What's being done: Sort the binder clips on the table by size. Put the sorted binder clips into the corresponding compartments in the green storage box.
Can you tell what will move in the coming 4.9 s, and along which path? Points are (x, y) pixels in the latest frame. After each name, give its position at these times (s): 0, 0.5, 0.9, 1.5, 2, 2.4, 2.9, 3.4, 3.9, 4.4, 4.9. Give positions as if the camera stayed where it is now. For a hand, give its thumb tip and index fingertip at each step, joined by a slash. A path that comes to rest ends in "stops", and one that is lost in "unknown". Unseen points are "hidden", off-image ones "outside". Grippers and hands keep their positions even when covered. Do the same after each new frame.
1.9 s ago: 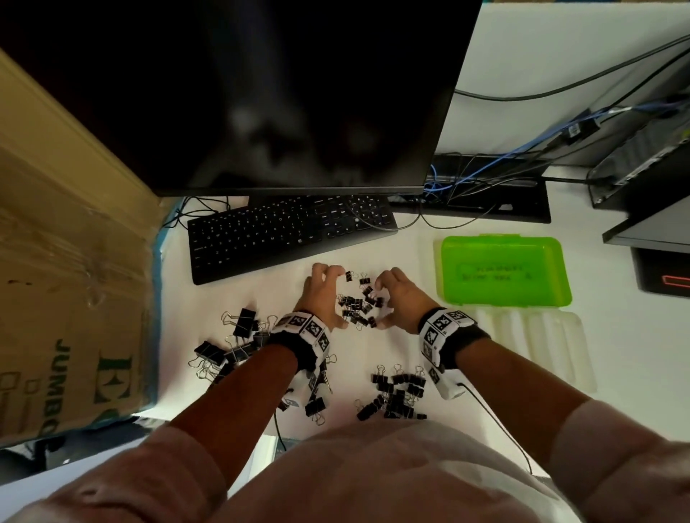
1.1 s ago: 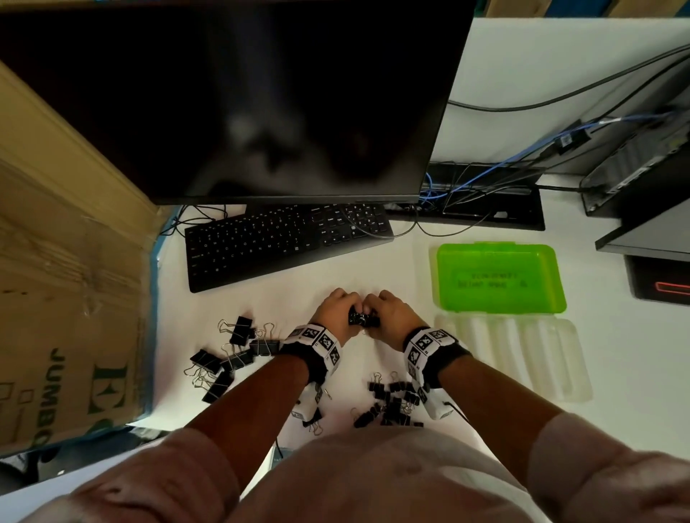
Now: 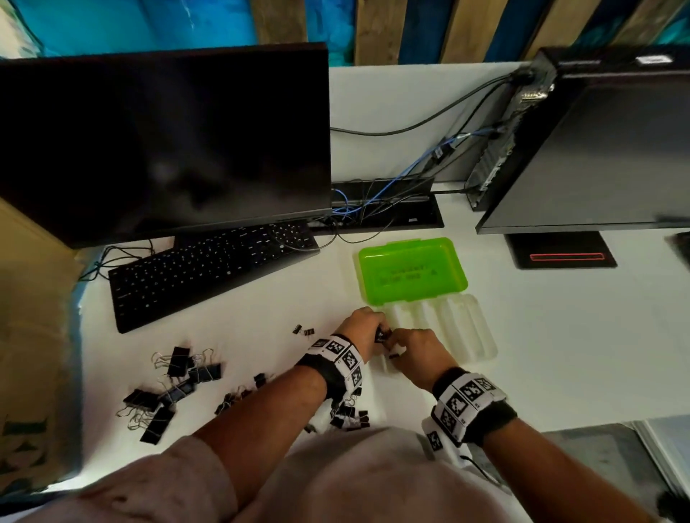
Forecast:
pair of tiny black binder clips: (303, 331) (303, 331) (303, 331) (351, 324) (393, 317) hidden hidden hidden hidden hidden hidden
bunch of small black binder clips: (348, 412) (348, 412) (348, 412) (348, 412) (348, 412) (348, 412) (343, 396) (341, 379) (411, 328) (424, 340) (422, 340)
left hand: (384, 346)/(384, 330) (368, 333)/(389, 317) (292, 344)/(302, 317) (235, 348)/(253, 328) (260, 358)/(275, 355) (276, 370)/(271, 350) (333, 443)/(340, 370) (328, 386)/(334, 373) (397, 334)/(404, 321) (400, 332)/(429, 305) (336, 380)/(337, 340)
right hand: (397, 356)/(387, 348) (409, 346)/(400, 337) (345, 347)/(328, 339) (325, 334)/(317, 338) (395, 316)/(387, 312) (362, 385)/(349, 350) (353, 415)/(338, 389) (354, 390)/(340, 376) (419, 340)/(414, 326) (434, 349)/(426, 331) (395, 348)/(377, 343)

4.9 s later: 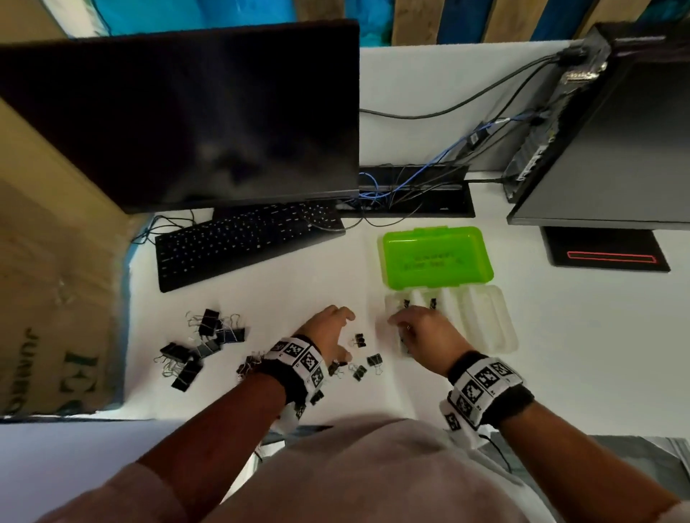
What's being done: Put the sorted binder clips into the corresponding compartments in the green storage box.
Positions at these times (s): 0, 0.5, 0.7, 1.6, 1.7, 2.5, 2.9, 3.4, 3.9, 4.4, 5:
few small black binder clips: (362, 358) (340, 361) (343, 358) (328, 314) (325, 303) (424, 295) hidden hidden hidden hidden hidden
bunch of medium black binder clips: (253, 367) (253, 367) (253, 367) (253, 367) (253, 367) (253, 367) (253, 367) (252, 373) (251, 379) (286, 365) (332, 314)
left hand: (348, 354)/(353, 317) (313, 401)/(333, 347) (327, 380)/(340, 351) (323, 316)/(313, 273) (322, 305)/(312, 273) (411, 292)/(424, 292) (430, 309)/(438, 305) (304, 302)/(328, 290) (267, 412)/(242, 344) (296, 384)/(288, 349) (335, 327)/(339, 316)
right hand: (407, 329)/(391, 323) (350, 378)/(351, 348) (357, 374)/(355, 355) (368, 340)/(366, 326) (379, 329)/(378, 318) (460, 320)/(454, 312) (458, 332)/(452, 315) (415, 315)/(399, 296) (275, 405)/(248, 368) (313, 362)/(307, 354) (375, 321)/(375, 318)

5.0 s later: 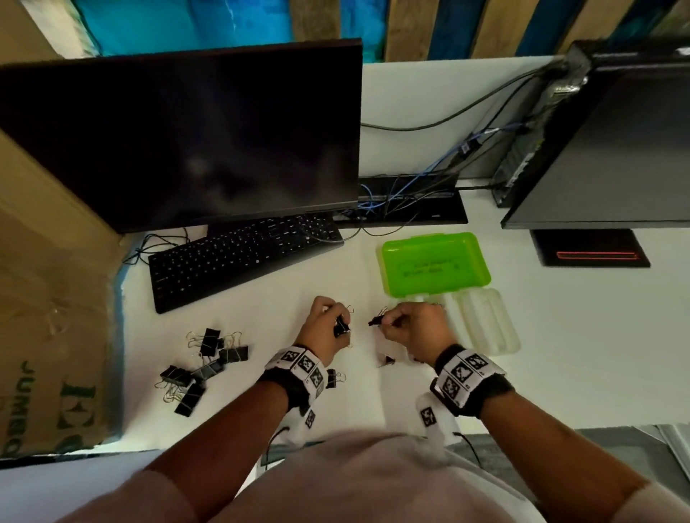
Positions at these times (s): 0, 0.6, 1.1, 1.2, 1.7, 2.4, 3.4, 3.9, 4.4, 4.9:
bunch of medium black binder clips: (342, 326) (469, 305) (481, 310) (479, 311) (466, 318) stops
medium black binder clip: (332, 378) (332, 378) (332, 378) (332, 378) (332, 378) (332, 378) (381, 353) (414, 295) (379, 334) (493, 310)
left hand: (344, 338)/(348, 327) (476, 316)/(475, 302) (473, 321)/(487, 286) (469, 319)/(486, 282) (433, 297)/(450, 254) (340, 395)/(344, 347) (379, 361)/(381, 352) (407, 299)/(411, 292) (376, 343)/(378, 336) (486, 318)/(491, 311)
right hand: (385, 330)/(385, 327) (485, 323)/(481, 312) (481, 322)/(488, 293) (480, 316)/(483, 302) (473, 312)/(467, 299) (465, 290)/(474, 284) (479, 338)/(483, 339) (485, 314)/(481, 321) (460, 313)/(453, 314) (492, 330)/(488, 310)

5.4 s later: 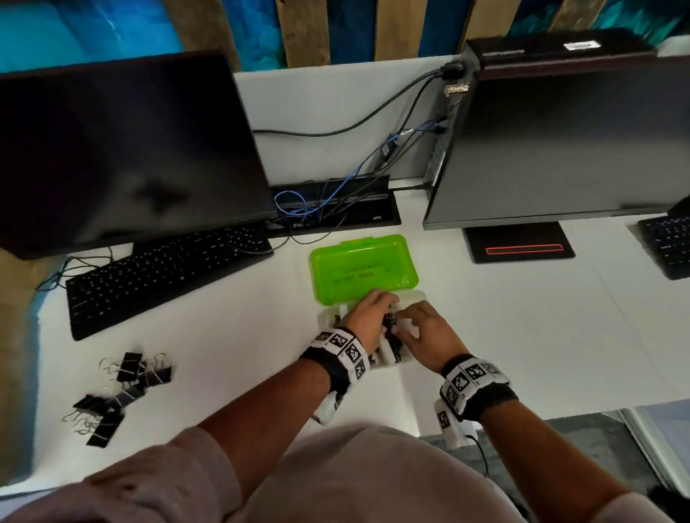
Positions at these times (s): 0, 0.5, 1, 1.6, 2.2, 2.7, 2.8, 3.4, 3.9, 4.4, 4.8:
bunch of large black binder clips: (99, 415) (99, 415) (99, 415) (112, 404) (119, 397) (155, 383) (156, 383) (183, 366) (201, 354) (198, 370) (176, 369)
pair of large black binder clips: (142, 371) (142, 371) (142, 371) (154, 364) (170, 361) (200, 345) (199, 345) (201, 339) (220, 335) (220, 335) (233, 352)
left hand: (373, 327)/(399, 300) (188, 367)/(181, 346) (136, 412)/(77, 388) (153, 413)/(130, 374) (157, 393)/(129, 378) (179, 394)/(163, 374) (180, 392)/(165, 371) (201, 385)/(188, 329) (224, 371)/(213, 322) (220, 383)/(218, 344) (199, 386)/(193, 359)
right hand: (396, 330)/(397, 318) (387, 305)/(396, 310) (220, 354)/(212, 336) (150, 362)/(124, 354) (174, 376)/(167, 364) (205, 359)/(210, 356) (204, 361)/(209, 362) (213, 371)/(216, 363) (318, 302)/(317, 303) (258, 342)/(231, 305) (234, 350)/(228, 339)

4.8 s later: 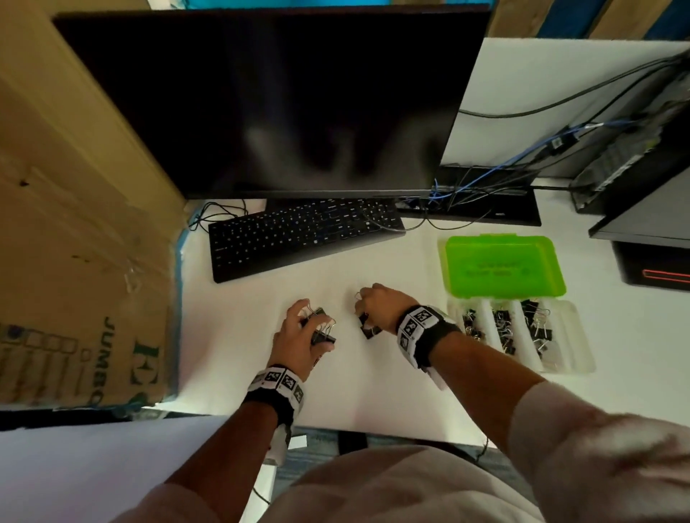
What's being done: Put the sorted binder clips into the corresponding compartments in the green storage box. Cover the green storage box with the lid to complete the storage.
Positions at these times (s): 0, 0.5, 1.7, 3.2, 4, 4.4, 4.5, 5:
bunch of large black binder clips: (319, 329) (348, 339) (579, 333) (567, 342) (561, 355) stops
pair of large black binder clips: (368, 324) (458, 298) (648, 348) hidden (619, 312) (606, 310) (603, 307) (608, 326)
left hand: (332, 349)/(329, 322) (355, 335)/(353, 324) (625, 351)/(617, 340) (586, 321)/(590, 327) (575, 340)/(586, 324) (588, 348)/(591, 346) (582, 327)/(596, 334) (451, 280)/(433, 252)
right hand: (369, 322)/(360, 310) (462, 293)/(463, 282) (607, 351)/(604, 334) (586, 366)/(583, 352) (601, 318)/(604, 309) (582, 323)/(581, 303) (581, 318)/(574, 298) (587, 313)/(586, 297)

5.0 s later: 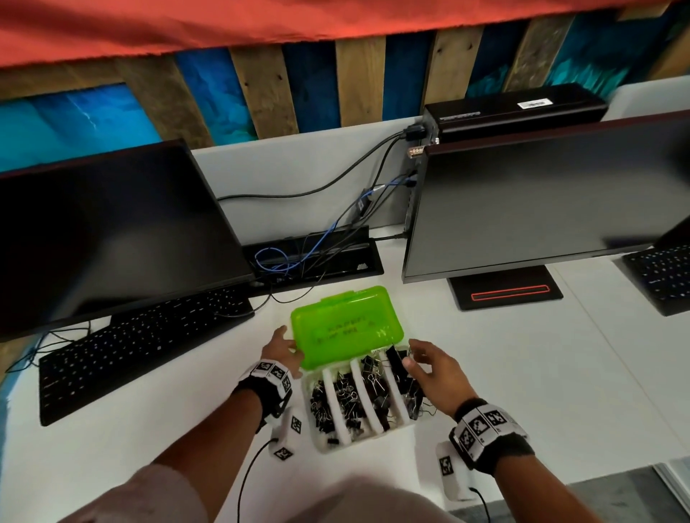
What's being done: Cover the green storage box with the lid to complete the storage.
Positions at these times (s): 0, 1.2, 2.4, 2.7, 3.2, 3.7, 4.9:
green box lid: (346, 327) (375, 389) (375, 393) (374, 349) (373, 341) (374, 340) (374, 346)
bunch of large black binder clips: (414, 396) (414, 396) (414, 396) (414, 396) (414, 396) (414, 396) (416, 413)
pair of large black binder clips: (397, 364) (397, 364) (397, 364) (397, 364) (408, 384) stops
left hand: (299, 353)/(283, 327) (342, 440)/(346, 399) (339, 435)/(346, 392) (327, 366)/(332, 335) (333, 350)/(333, 318) (332, 350)/(333, 319) (331, 364)/(336, 333)
right hand: (405, 360)/(409, 342) (440, 417)/(465, 376) (451, 398)/(435, 412) (427, 415)/(424, 404) (415, 388)/(422, 371) (417, 381)/(415, 386) (418, 390)/(420, 394)

